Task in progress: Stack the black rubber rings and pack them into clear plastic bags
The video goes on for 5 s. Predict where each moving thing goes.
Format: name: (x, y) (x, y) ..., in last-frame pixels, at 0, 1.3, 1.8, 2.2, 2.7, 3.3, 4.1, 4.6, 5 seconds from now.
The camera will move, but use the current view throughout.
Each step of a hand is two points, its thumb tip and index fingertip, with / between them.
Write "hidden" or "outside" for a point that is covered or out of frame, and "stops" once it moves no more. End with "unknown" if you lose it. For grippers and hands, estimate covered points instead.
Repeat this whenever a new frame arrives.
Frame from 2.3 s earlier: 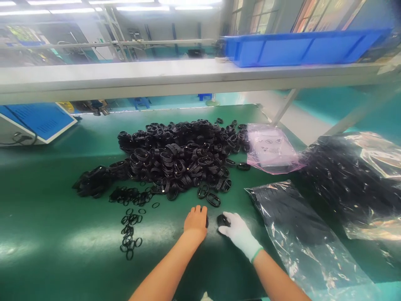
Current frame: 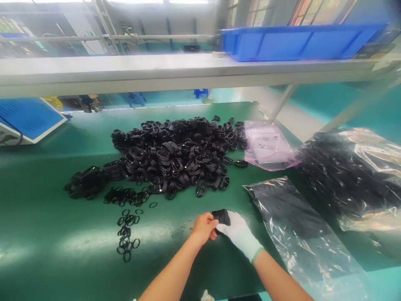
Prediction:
stack of black rubber rings: (221, 220) (219, 222) (217, 222) (217, 224) (216, 222) (214, 222) (213, 221) (212, 221) (212, 217)
left hand: (217, 218)/(214, 223) (210, 240)/(210, 212) (213, 245)/(210, 213) (154, 186)/(165, 182) (169, 226)/(169, 221) (207, 235)/(202, 234) (204, 241)/(204, 214) (205, 236)/(207, 212) (198, 231)/(205, 211)
right hand: (220, 225)/(221, 220) (221, 226)/(222, 217) (216, 227)/(222, 220) (216, 227)/(223, 221) (214, 227)/(222, 219) (214, 226)/(223, 219) (209, 228)/(231, 209) (207, 226)/(230, 212) (206, 223)/(229, 211)

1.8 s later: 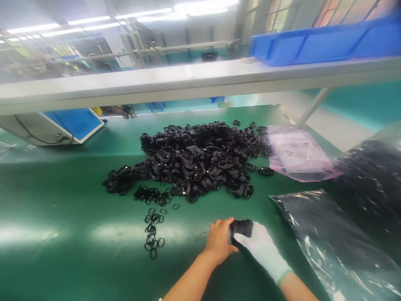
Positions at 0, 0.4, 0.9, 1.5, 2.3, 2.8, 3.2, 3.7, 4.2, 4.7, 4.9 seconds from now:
stack of black rubber rings: (241, 230) (240, 232) (240, 230) (238, 229) (236, 228) (236, 228) (236, 224) (277, 248) (331, 287) outside outside
clear plastic bag of rings: (335, 247) (335, 247) (335, 247) (335, 247) (335, 247) (335, 247) (335, 247) (335, 247) (335, 247) (367, 250) (367, 250)
left hand: (237, 253)/(234, 220) (179, 187)/(189, 183) (192, 227)/(193, 223) (231, 242)/(226, 241) (228, 248)/(228, 219) (228, 243)/(231, 218) (221, 236)/(228, 217) (253, 247)/(253, 226) outside outside outside
right hand: (240, 235)/(246, 228) (240, 235)/(246, 229) (239, 235)/(246, 228) (239, 234)/(247, 227) (232, 235)/(256, 218) (231, 233)/(255, 221) (229, 229)/(255, 220) (273, 262)/(294, 241) unknown

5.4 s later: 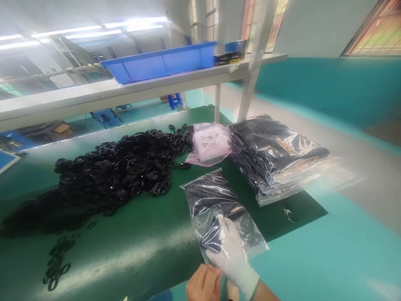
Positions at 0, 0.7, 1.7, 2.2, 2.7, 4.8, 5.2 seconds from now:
stack of black rubber rings: (215, 237) (203, 223) (203, 226) (192, 230) (187, 222) (190, 215) (193, 220)
clear plastic bag of rings: (221, 217) (217, 215) (218, 216) (218, 217) (216, 215) stops
left hand: (215, 270)/(220, 276) (198, 226)/(204, 219) unknown
right hand: (213, 247)/(220, 215) (205, 233)/(217, 212) (204, 239)/(223, 217) (201, 236)/(215, 215) (202, 229)/(207, 216) (200, 233)/(197, 232) (196, 234)/(192, 235)

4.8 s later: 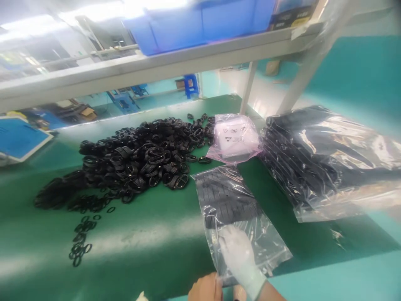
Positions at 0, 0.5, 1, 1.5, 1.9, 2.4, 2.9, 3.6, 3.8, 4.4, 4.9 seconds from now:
stack of black rubber rings: hidden hidden hidden hidden hidden (178, 194) (169, 220) (168, 220) (165, 226) stops
left hand: (217, 276)/(219, 288) (198, 274)/(201, 281) (196, 208)/(194, 206) (157, 195)/(163, 187) (133, 220)/(144, 211) (149, 204)/(145, 192) (150, 220)/(150, 210) (148, 237)/(156, 213) (155, 241)/(161, 213) (163, 244)/(166, 216) (147, 209)/(149, 204)
right hand: (222, 237)/(218, 235) (217, 238)/(212, 237) (221, 253)/(217, 241) unknown

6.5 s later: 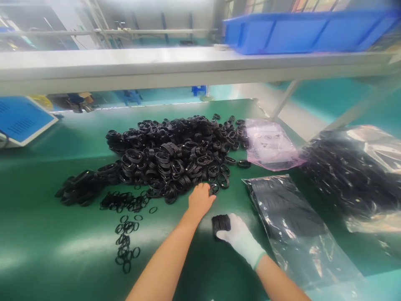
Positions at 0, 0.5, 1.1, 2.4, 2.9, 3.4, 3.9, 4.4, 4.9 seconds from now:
stack of black rubber rings: (221, 225) (222, 227) (219, 226) (218, 230) (217, 229) (216, 228) (214, 230) stops
left hand: (214, 201)/(212, 193) (204, 228)/(202, 232) (215, 241)/(212, 244) (196, 235)/(194, 214) (175, 214)/(175, 198) (191, 247)/(203, 223) (203, 251)/(206, 223) (204, 251)/(207, 224) (208, 253)/(207, 222)
right hand: (221, 235)/(226, 225) (221, 234)/(226, 225) (218, 231)/(225, 224) (214, 235)/(226, 225) (213, 234)/(224, 224) (213, 234)/(225, 224) (213, 233)/(226, 220) (212, 238)/(232, 214) (221, 217)/(224, 220)

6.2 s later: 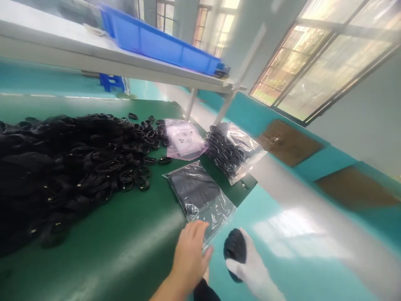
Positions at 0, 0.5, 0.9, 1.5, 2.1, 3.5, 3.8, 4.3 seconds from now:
stack of black rubber rings: (235, 253) (219, 240) (217, 210) (214, 203) (220, 206) (224, 202) stops
left hand: (206, 250)/(208, 227) (215, 229)/(216, 227) (228, 245)/(226, 232) (218, 223)/(211, 208) (219, 220)/(216, 212) (223, 211)/(216, 205) (223, 211)/(215, 205) (222, 220)/(216, 207)
right hand: (233, 261)/(242, 231) (227, 251)/(218, 217) (216, 215)/(224, 196) (214, 211)/(221, 194) (223, 214)/(227, 195) (237, 215)/(233, 197) (238, 216)/(233, 201) (233, 218)/(223, 217)

